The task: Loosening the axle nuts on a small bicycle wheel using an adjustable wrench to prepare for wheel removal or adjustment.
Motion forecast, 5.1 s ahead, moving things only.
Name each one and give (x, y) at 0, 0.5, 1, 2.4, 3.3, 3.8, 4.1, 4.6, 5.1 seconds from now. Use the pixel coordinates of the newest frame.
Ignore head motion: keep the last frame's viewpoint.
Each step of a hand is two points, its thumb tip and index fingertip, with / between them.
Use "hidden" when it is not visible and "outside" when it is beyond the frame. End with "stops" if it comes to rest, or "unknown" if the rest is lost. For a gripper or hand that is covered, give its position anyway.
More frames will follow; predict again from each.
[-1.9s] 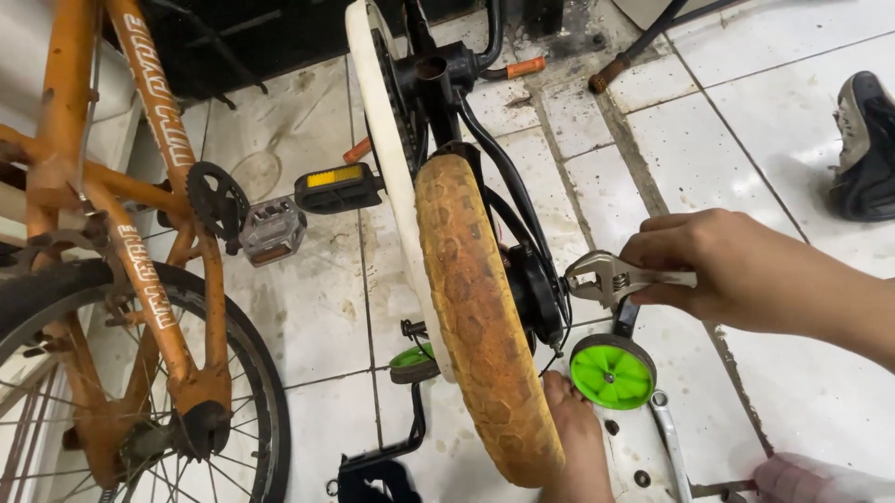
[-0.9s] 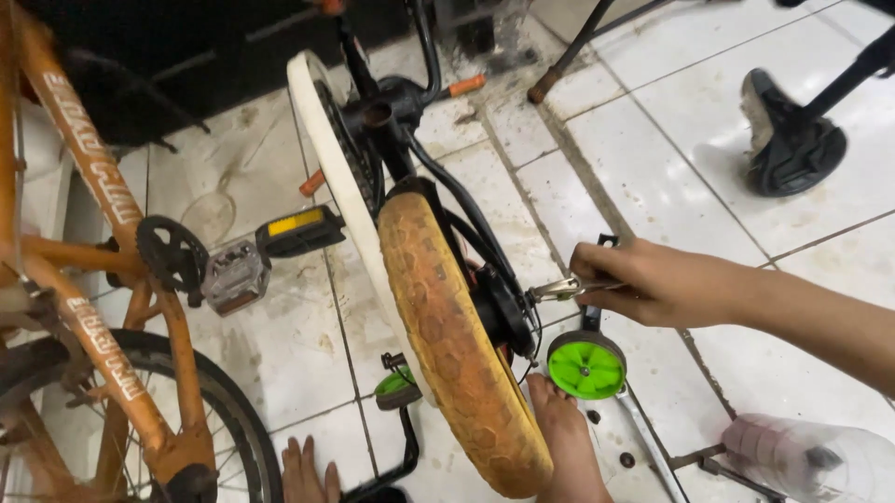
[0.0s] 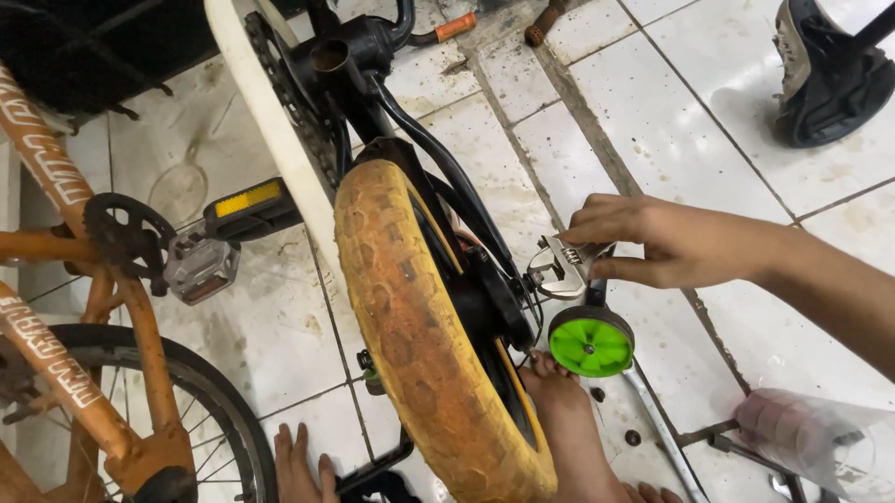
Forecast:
silver adjustable wrench: (576, 260) (574, 231) (575, 250) (570, 272) (564, 256) (563, 248) (579, 264) stops
right hand: (594, 276)/(561, 256) (592, 240)/(568, 222) (619, 240)/(595, 228) (586, 299)/(606, 285) (579, 290)/(582, 261) (585, 256)/(600, 227) (592, 291)/(598, 249) (595, 303)/(629, 264) (584, 295)/(589, 278)

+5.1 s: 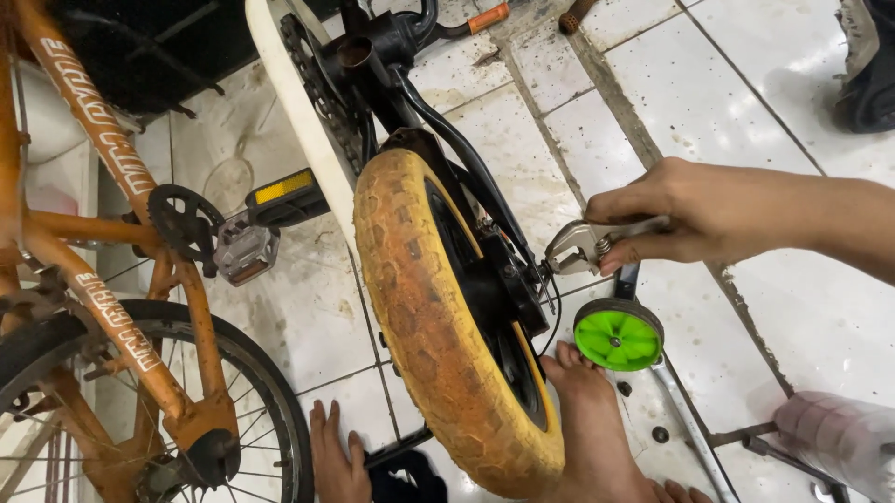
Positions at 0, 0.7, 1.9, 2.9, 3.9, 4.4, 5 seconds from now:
silver adjustable wrench: (607, 240) (605, 241) (578, 201) (631, 283) (593, 286) (586, 282) (579, 281)
right hand: (613, 274)/(618, 257) (599, 275)/(626, 264) (601, 216)/(599, 188) (635, 305)/(624, 311) (595, 334)/(596, 270) (582, 335)/(591, 261) (572, 329)/(586, 259)

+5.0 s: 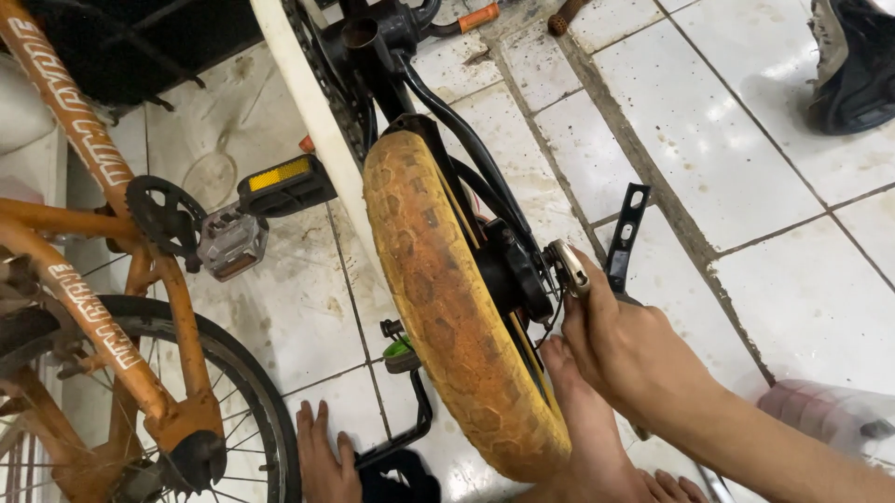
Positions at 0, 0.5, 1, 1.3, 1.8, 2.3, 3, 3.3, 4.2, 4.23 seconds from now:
silver adjustable wrench: (573, 275) (571, 276) (572, 280) (576, 278) (575, 298) (564, 267) (532, 187) (515, 157) (506, 148) (508, 144)
right hand: (566, 323)/(580, 253) (564, 323)/(571, 263) (566, 320)/(568, 257) (569, 318)/(579, 244) (582, 337)/(555, 235) (581, 289)/(538, 232) (533, 196)/(516, 187) (530, 150)/(502, 149) (503, 158)/(493, 104) (507, 156)/(499, 85)

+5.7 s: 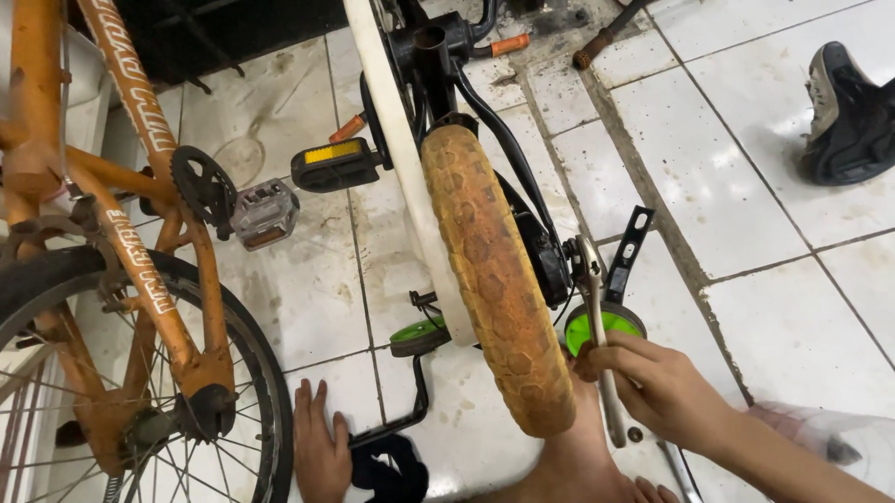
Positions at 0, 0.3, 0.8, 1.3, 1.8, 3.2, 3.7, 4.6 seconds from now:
silver adjustable wrench: (598, 333) (595, 309) (586, 281) (591, 280) (625, 289) (646, 244) stops
right hand: (618, 377)/(586, 369) (616, 370)/(581, 368) (610, 283)/(601, 313) (603, 294)/(589, 316) (625, 304)/(637, 311) (651, 252)/(676, 271) (639, 253)/(672, 273) (640, 256)/(670, 275)

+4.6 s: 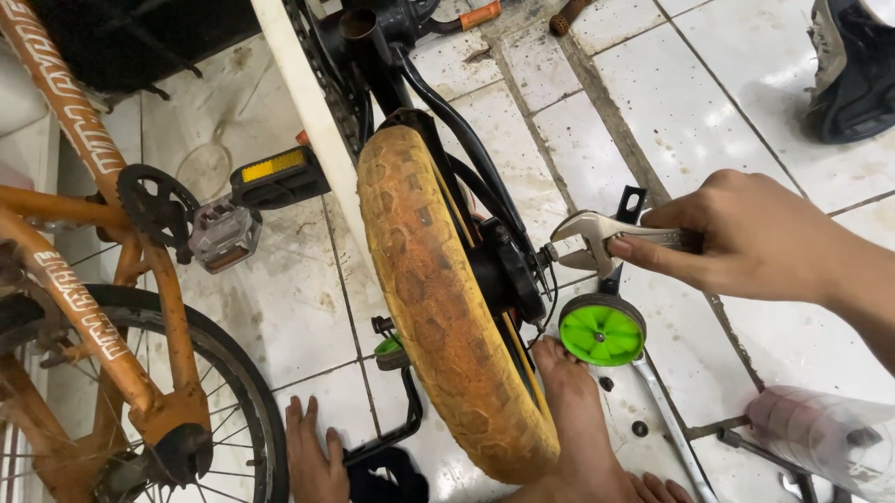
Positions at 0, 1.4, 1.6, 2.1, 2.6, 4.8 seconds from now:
right hand: (623, 253)/(660, 270) (612, 258)/(636, 268) (606, 263)/(641, 271) (625, 267)/(653, 287) (609, 263)/(626, 271) (623, 255)/(649, 271)

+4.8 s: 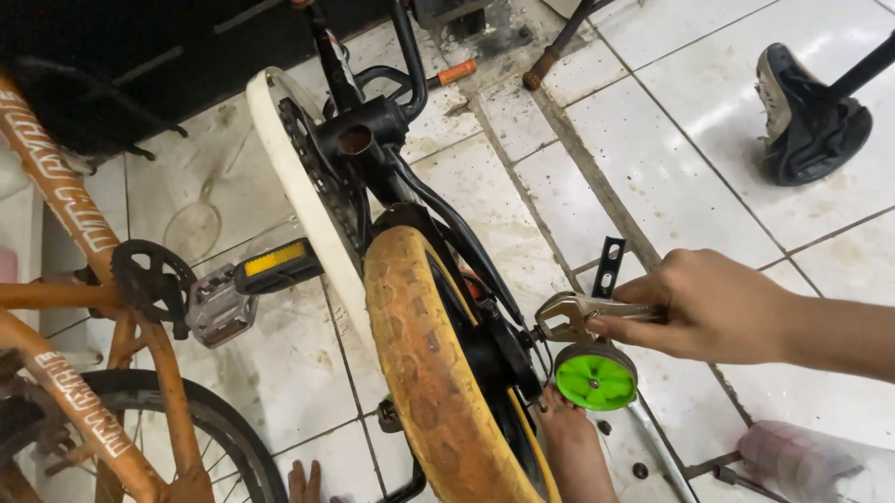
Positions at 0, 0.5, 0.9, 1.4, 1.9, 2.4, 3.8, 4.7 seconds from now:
silver adjustable wrench: (598, 312) (594, 318) (591, 318) (587, 318) (584, 319) (594, 315) (571, 261) (595, 349)
right hand: (603, 334)/(629, 343) (600, 337)/(617, 340) (589, 339)/(610, 343) (586, 339)/(622, 349) (584, 332)/(611, 343) (606, 353)/(632, 342) (589, 281)/(596, 249) (664, 355)/(646, 330)

